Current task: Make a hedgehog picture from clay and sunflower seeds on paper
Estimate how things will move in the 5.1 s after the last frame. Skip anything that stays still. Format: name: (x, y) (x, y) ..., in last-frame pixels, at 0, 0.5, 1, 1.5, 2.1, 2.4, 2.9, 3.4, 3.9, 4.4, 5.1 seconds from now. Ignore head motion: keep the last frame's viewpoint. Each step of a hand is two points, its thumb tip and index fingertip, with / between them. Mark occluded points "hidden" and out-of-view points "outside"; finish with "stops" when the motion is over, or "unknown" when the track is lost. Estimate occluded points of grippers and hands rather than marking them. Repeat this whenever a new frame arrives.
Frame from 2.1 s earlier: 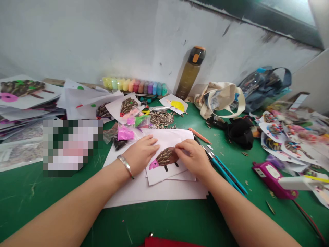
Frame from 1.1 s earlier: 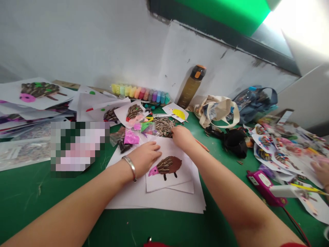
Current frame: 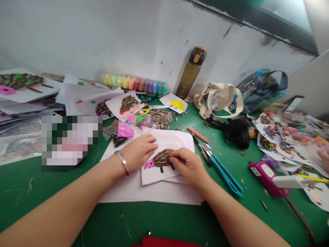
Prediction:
sunflower seed: hidden hidden hidden hidden hidden hidden (179, 126) (179, 123) (171, 162) stops
left hand: (155, 149)/(157, 152) (154, 150)/(157, 153) (155, 150)/(157, 153) (155, 150)/(156, 153) (155, 151)/(157, 153) (156, 150)/(157, 152) (155, 150)/(157, 153) (155, 150)/(157, 153) (154, 149)/(157, 153) (155, 149)/(157, 153) (161, 160)/(157, 154)
right hand: (172, 158)/(170, 160) (170, 159)/(168, 162) (173, 157)/(168, 158) (173, 158)/(172, 161) (172, 158)/(171, 162) (175, 153)/(174, 157) (184, 131)/(180, 134) (182, 129)/(177, 128) (175, 164)/(168, 163) stops

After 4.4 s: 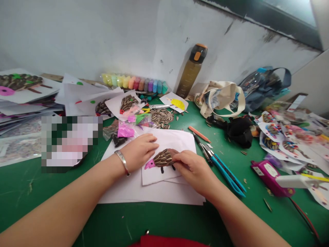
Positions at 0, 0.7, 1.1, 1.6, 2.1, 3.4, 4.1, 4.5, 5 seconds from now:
sunflower seed: hidden hidden hidden hidden hidden hidden (179, 129) (176, 135) (167, 149)
left hand: (155, 149)/(158, 153) (162, 160)/(158, 154) (164, 168)/(160, 152) (163, 168)/(160, 151) (163, 168)/(160, 152) (159, 169)/(159, 151) (155, 163)/(151, 158) (155, 155)/(150, 158) (157, 151)/(154, 157)
right hand: (176, 163)/(170, 162) (176, 163)/(171, 163) (174, 163)/(171, 165) (173, 163)/(171, 167) (176, 164)/(174, 167) (178, 159)/(174, 162) (183, 128)/(182, 131) (179, 132)/(174, 134) (174, 150)/(167, 149)

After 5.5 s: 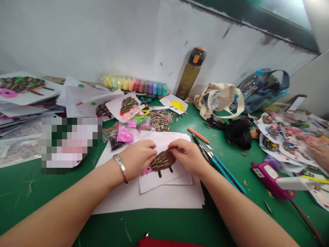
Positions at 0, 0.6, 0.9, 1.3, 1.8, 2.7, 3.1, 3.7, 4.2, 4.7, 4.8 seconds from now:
sunflower seed: hidden hidden hidden hidden hidden hidden hidden (175, 121) (168, 152) stops
right hand: (175, 150)/(167, 149) (172, 150)/(166, 151) (171, 149)/(165, 152) (169, 151)/(162, 153) (170, 150)/(165, 152) (169, 151)/(165, 154) (174, 132)/(170, 136) (173, 131)/(171, 133) (173, 153)/(167, 153) stops

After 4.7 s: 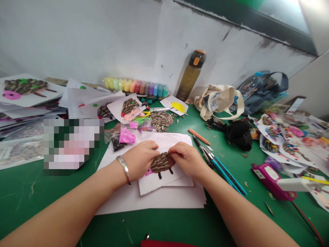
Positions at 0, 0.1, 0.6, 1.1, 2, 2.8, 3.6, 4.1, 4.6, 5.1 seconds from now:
sunflower seed: hidden hidden hidden hidden hidden (173, 146) (169, 158) (167, 159) (171, 159) (171, 157)
right hand: (174, 154)/(168, 155) (173, 154)/(167, 156) (171, 156)/(165, 155) (172, 155)/(170, 161) (175, 138)/(171, 141) (178, 144)/(172, 145) (174, 158)/(168, 158) (171, 159)/(166, 163) (173, 159)/(170, 162) (175, 156)/(171, 160)

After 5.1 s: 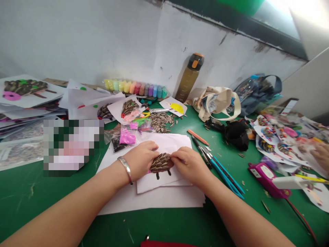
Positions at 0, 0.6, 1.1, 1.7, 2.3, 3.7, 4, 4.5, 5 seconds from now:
right hand: (175, 157)/(171, 160) (171, 128)/(168, 130) (180, 161)/(173, 160) (177, 161)/(169, 162) (176, 163)/(170, 160) (172, 132)/(169, 137) (165, 130)/(164, 134) (165, 130)/(161, 130) (178, 165)/(173, 165)

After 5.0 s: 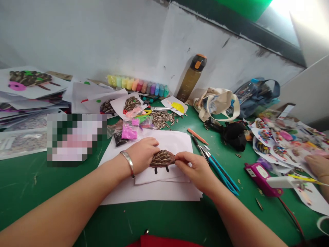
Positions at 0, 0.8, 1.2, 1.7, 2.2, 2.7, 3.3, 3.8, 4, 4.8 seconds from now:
left hand: (156, 153)/(156, 159) (162, 163)/(157, 159) (162, 163)/(158, 159) (162, 164)/(158, 159) (162, 163)/(158, 158) (162, 156)/(154, 159) (155, 146)/(153, 153) (156, 146)/(153, 153) (156, 147)/(155, 152) (163, 154)/(159, 156)
right hand: (177, 161)/(173, 161) (174, 162)/(169, 162) (171, 163)/(168, 165) (175, 162)/(171, 163) (173, 162)/(169, 164) (178, 146)/(175, 151) (168, 124)/(166, 128) (178, 146)/(173, 145) (175, 151)/(171, 151) (172, 149)/(168, 151)

